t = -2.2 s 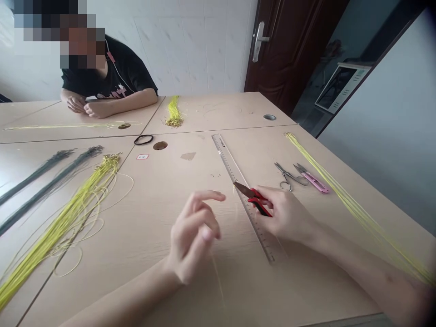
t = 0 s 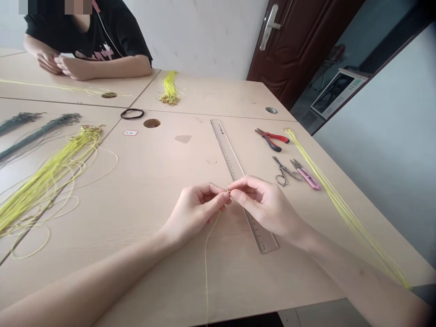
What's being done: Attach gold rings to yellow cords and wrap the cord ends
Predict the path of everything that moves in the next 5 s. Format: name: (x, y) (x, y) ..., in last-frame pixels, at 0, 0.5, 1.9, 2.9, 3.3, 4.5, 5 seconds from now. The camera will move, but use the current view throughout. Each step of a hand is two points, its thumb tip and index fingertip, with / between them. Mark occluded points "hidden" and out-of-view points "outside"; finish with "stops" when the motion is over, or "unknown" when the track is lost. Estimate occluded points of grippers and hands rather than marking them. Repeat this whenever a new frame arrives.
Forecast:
clear plastic ruler: (237, 173) (237, 173) hidden (280, 211) (261, 191) (257, 197) (253, 197)
yellow cord with gold hook: (226, 193) (229, 196) (217, 185) (217, 205) (221, 208) (221, 209) (220, 212)
left hand: (231, 193)/(228, 205) (232, 199)/(230, 207) (220, 183)/(218, 192) (222, 204)/(216, 216) (224, 208)/(219, 223) (224, 210)/(222, 222) (221, 214)/(222, 223)
right hand: (232, 192)/(228, 193) (238, 194)/(233, 203) unknown

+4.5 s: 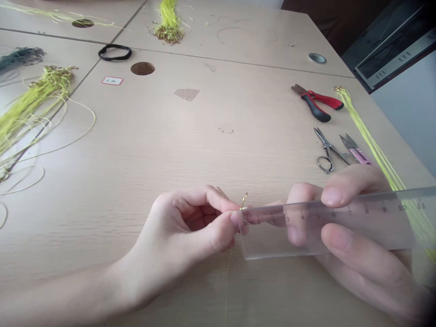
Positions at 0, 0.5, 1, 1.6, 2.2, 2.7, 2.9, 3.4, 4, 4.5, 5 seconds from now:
clear plastic ruler: hidden hidden (361, 142) (352, 148) (331, 128) (351, 132) hidden hidden hidden hidden hidden
yellow cord with gold hook: (243, 210) (241, 215) (243, 217) (247, 220) (251, 219) (244, 209) (240, 203) (239, 205) (242, 210) (243, 213) (244, 215)
left hand: (246, 212)/(242, 232) (241, 219)/(245, 238) (246, 225)/(240, 246) (253, 225)/(251, 250) (253, 225)/(259, 250) (246, 214)/(239, 236) (243, 208)/(238, 225) (244, 209)/(237, 228) (248, 215)/(243, 233) (247, 222)/(244, 238) (249, 228)/(245, 236)
right hand: (320, 220)/(343, 213) (325, 227)/(343, 213) (274, 211)/(260, 211) (251, 217)/(255, 234) (253, 210)/(256, 229) (270, 202)/(275, 223) unknown

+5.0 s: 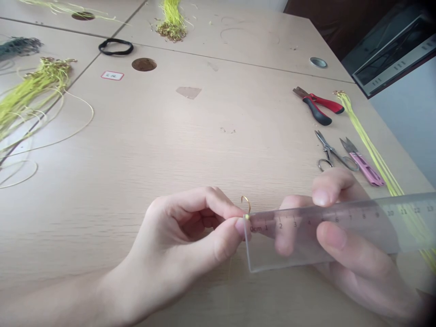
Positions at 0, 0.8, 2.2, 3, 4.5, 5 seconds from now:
left hand: (251, 230)/(249, 239) (249, 230)/(256, 239) (250, 230)/(257, 242) (253, 228)/(257, 239) stops

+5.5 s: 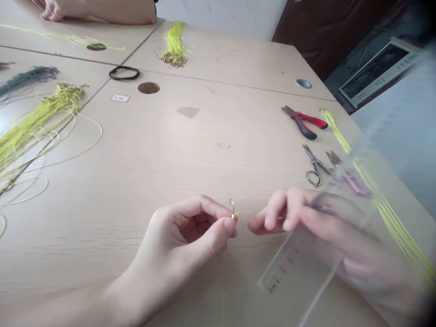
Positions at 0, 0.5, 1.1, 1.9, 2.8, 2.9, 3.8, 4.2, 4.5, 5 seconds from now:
clear plastic ruler: (354, 200) (239, 198) (254, 201) stops
yellow cord with gold hook: (234, 216) (230, 214) (239, 220) (249, 241) (255, 255) (256, 256) (258, 259) (257, 260) (258, 265) (258, 266)
left hand: (237, 223)/(234, 238) (234, 216)/(227, 232) (239, 222)/(232, 239) (246, 240)/(243, 258) (252, 259)/(245, 276) (252, 259)/(244, 277) (251, 266)/(245, 277) (252, 267)/(243, 277) (252, 268)/(246, 283) (252, 269)/(249, 283)
right hand: (289, 209)/(287, 236) (261, 244)/(308, 274) (299, 218)/(323, 237) (257, 241)/(262, 254) (263, 256)/(272, 269) (263, 260)/(272, 272) (262, 262)/(274, 281) (265, 263)/(272, 280) (268, 269)/(273, 287) (269, 268)/(266, 279)

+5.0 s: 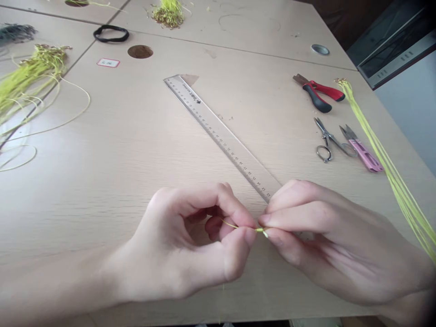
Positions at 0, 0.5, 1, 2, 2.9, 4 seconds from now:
yellow cord with gold hook: (259, 230) (258, 232) (258, 232) (257, 233) (256, 231) (251, 217)
left hand: (252, 233)/(249, 244) (250, 239)/(249, 247) (252, 235)/(249, 245) (251, 237)/(243, 248) (250, 237)/(244, 247) (253, 223)/(238, 235)
right hand: (271, 231)/(267, 243) (267, 237)/(264, 241) (267, 238)/(264, 242) (270, 235)/(265, 243) (268, 231)/(262, 242) (284, 220)/(263, 214)

